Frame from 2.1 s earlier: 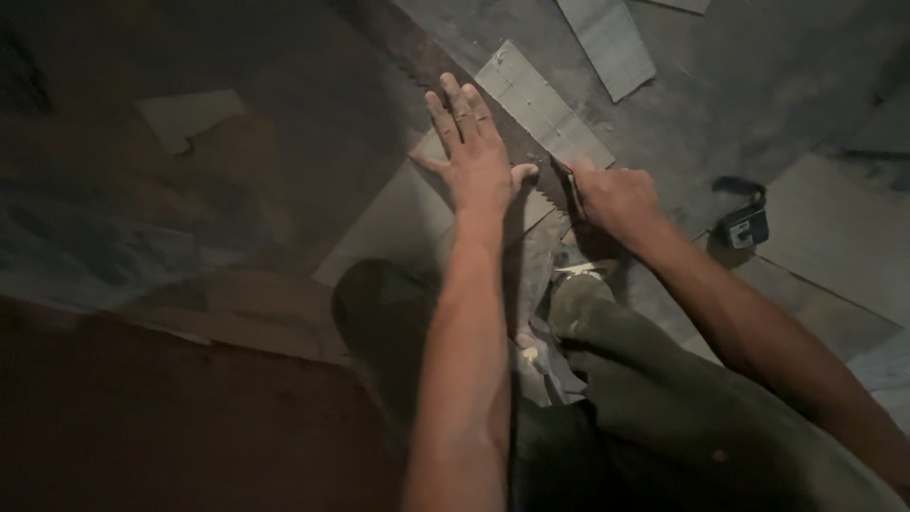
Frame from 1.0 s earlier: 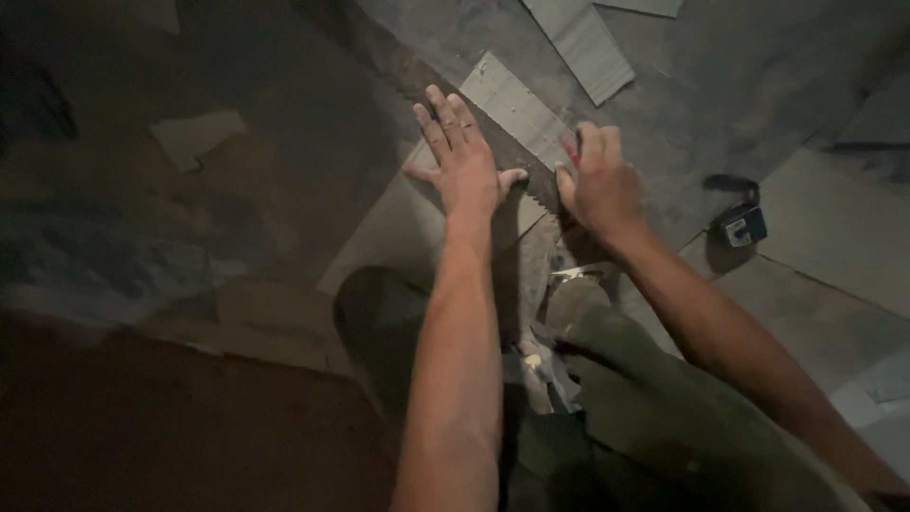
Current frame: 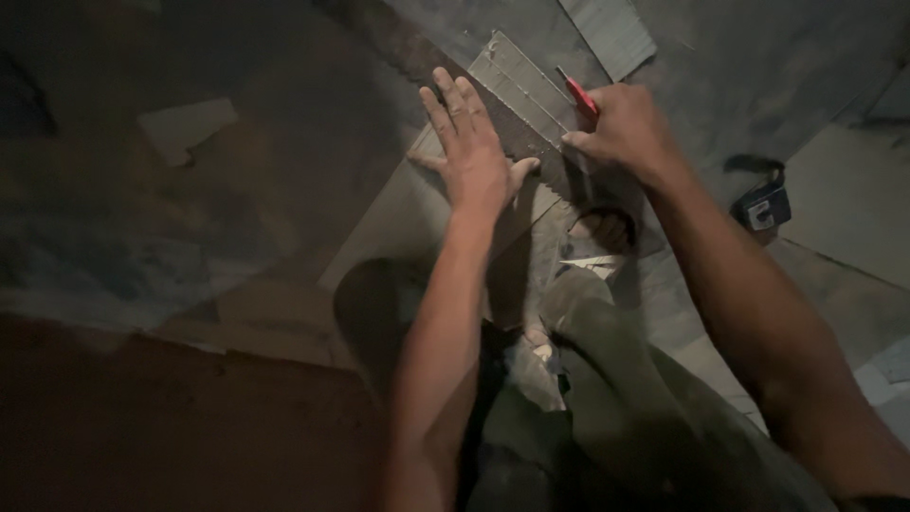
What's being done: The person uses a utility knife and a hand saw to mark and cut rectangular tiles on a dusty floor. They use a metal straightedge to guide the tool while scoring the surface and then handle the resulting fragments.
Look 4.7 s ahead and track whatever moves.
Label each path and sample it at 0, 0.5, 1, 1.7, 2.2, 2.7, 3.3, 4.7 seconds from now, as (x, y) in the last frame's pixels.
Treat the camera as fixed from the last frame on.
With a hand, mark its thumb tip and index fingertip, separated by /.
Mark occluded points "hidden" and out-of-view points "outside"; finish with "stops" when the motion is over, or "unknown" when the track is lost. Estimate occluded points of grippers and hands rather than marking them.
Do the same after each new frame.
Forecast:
red utility knife: (582, 97) (580, 92) (674, 43) (575, 165) (567, 165) (572, 165) (586, 162) (591, 163)
large pale wood-grain tile: (425, 228) (425, 228) (425, 228) (444, 197) (449, 203) stops
pale tile strip: (533, 97) (542, 88) outside stops
left hand: (542, 164)/(457, 80) (530, 161)/(460, 75) (538, 158)/(454, 70) (500, 183)/(416, 124) (512, 179)/(418, 125) (431, 120)/(457, 37) (454, 135)/(449, 56) (460, 129)/(449, 56)
right hand: (567, 142)/(595, 133) (569, 138)/(580, 109) (626, 93)/(669, 58) (559, 197)/(591, 174) (555, 201)/(588, 173) (559, 199)/(589, 171) (563, 194)/(596, 175) (564, 194)/(599, 182)

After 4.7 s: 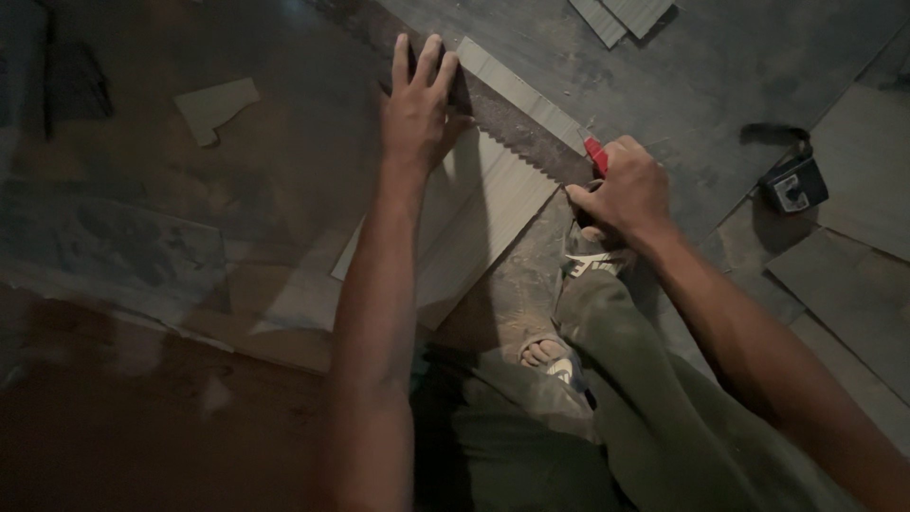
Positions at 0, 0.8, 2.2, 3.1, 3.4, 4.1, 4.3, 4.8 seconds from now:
red utility knife: (597, 155) (601, 153) (490, 100) (577, 151) (497, 105) (602, 184) (614, 196) (625, 173)
left hand: (465, 126)/(452, 52) (509, 142)/(449, 63) (495, 156)/(456, 85) (540, 151)/(452, 88) (507, 155)/(457, 91) (542, 151)/(453, 88) (541, 148)/(452, 82) (505, 152)/(454, 71)
right hand: (571, 188)/(607, 175) (574, 190)/(607, 172) (503, 124)/(515, 121) (578, 159)/(589, 159) (503, 111)/(515, 115) (609, 201)/(622, 202) (620, 208)/(636, 211) (611, 187)/(619, 169)

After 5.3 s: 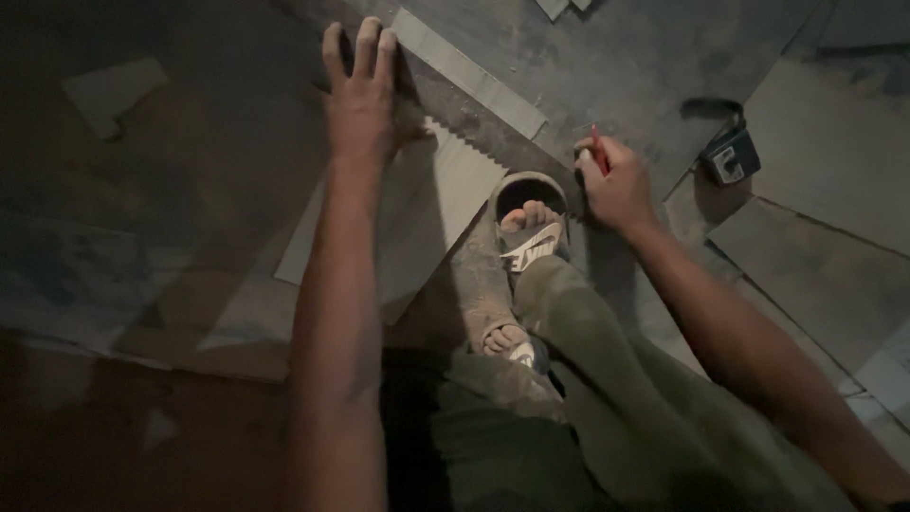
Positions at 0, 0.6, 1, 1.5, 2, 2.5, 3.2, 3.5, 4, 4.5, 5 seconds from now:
red utility knife: (599, 149) (576, 184) (579, 198) (582, 205) (584, 202) (586, 202) (588, 204) (588, 205) (588, 203) (593, 198) (430, 87)
rusty hand saw: (395, 73) (388, 90) (373, 84) stops
left hand: (418, 134)/(387, 36) (445, 154)/(463, 51) (393, 131)/(367, 25) (380, 105)/(373, 44) (378, 108)/(373, 49) (381, 109)/(375, 50) (383, 107)/(378, 51) (383, 108)/(377, 51) (381, 109)/(378, 52) (454, 142)/(371, 58) (447, 151)/(372, 66)
right hand: (580, 155)/(582, 151) (572, 192)/(571, 169) (569, 212)/(578, 176) (571, 226)/(583, 190) (569, 230)/(583, 191) (571, 231)/(584, 191) (572, 232)/(584, 193) (572, 232)/(583, 193) (572, 229)/(585, 191) (574, 214)/(584, 182) (432, 97)/(439, 93)

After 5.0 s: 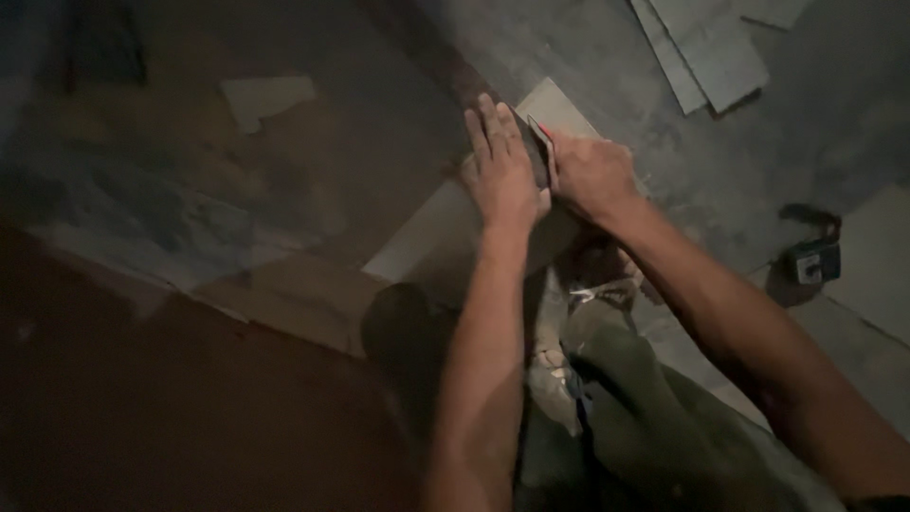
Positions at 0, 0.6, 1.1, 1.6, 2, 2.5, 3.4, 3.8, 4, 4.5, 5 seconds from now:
red utility knife: (546, 137) (540, 138) (551, 161) (624, 238) (633, 230) (541, 144) (639, 250) (614, 172) (622, 148) (611, 147) (599, 145)
left hand: (544, 193)/(497, 107) (527, 187)/(505, 111) (543, 184)/(502, 106) (572, 197)/(502, 109) (574, 201)/(502, 112) (539, 196)/(503, 112) (570, 201)/(499, 111) stops
right hand: (546, 147)/(552, 142) (544, 151)/(549, 143) (570, 183)/(576, 182) (633, 252)/(642, 255) (629, 239)/(647, 246) (548, 157)/(555, 153) (636, 256)/(649, 257) (599, 190)/(620, 153) (591, 182)/(618, 153) (596, 181)/(616, 160) (584, 180)/(606, 164)

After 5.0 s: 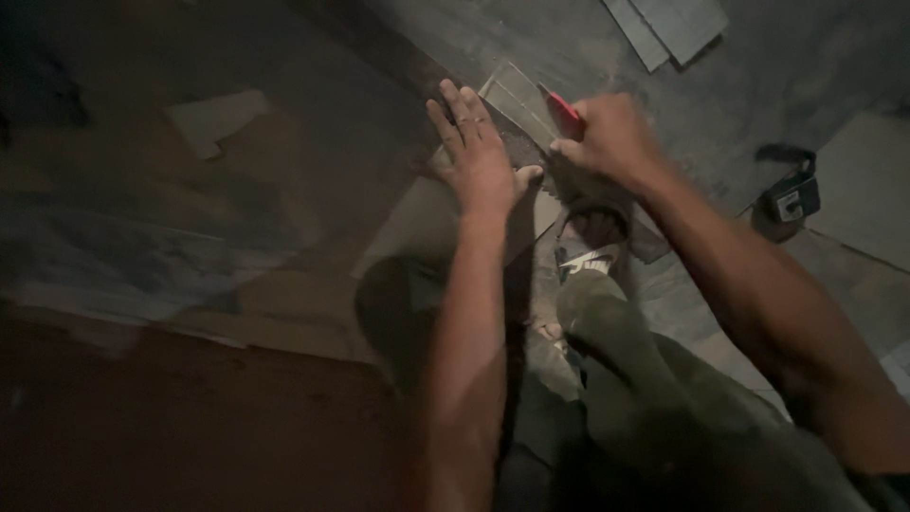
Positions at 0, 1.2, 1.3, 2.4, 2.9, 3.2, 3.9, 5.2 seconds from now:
red utility knife: (566, 111) (642, 175) (640, 187) (618, 197) (635, 150) (643, 186) (643, 199) (642, 198)
rusty hand saw: (468, 115) (468, 115) (468, 115) (466, 90) (479, 37) (473, 65) (468, 67) (462, 68)
large pale wood-grain tile: (455, 229) (455, 229) (455, 229) (415, 217) (453, 167) (470, 187) (460, 180) (460, 180)
pale tile strip: (535, 114) outside stops
left hand: (543, 174)/(462, 91) (527, 163)/(442, 72) (525, 159)/(441, 68) (434, 133)/(463, 53) (467, 81)/outside (491, 134)/(496, 20) (478, 148)/(463, 33) (477, 148)/(459, 33)
right hand: (556, 149)/(576, 129) (614, 186)/(638, 163) (616, 196)/(635, 173) (604, 215)/(618, 189) (613, 173)/(628, 138) (622, 206)/(644, 179) (617, 220)/(640, 192) (617, 217)/(643, 202)

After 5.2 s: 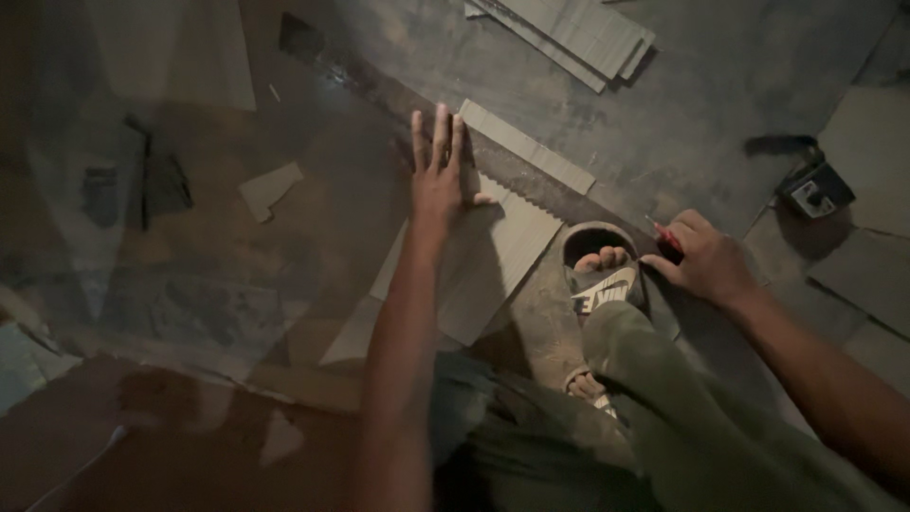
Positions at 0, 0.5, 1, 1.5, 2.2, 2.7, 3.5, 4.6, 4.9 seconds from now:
red utility knife: (668, 238) (682, 223) (507, 145) (502, 150) (532, 168) (613, 219) (508, 148) (608, 222) (617, 221)
left hand: (491, 211)/(456, 117) (539, 200)/(447, 134) (524, 184)/(454, 134) (508, 172)/(463, 141) (534, 189)/(457, 136) (544, 191)/(458, 137) (534, 194)/(454, 134) (546, 195)/(452, 140) (543, 198)/(453, 143)
right hand: (646, 261)/(671, 242) (654, 235)/(668, 211) (511, 153)/(529, 154) (504, 158)/(524, 164) (537, 180)/(545, 177) (619, 229)/(633, 231) (512, 158)/(521, 154) (623, 233)/(636, 235) (622, 229)/(636, 237)

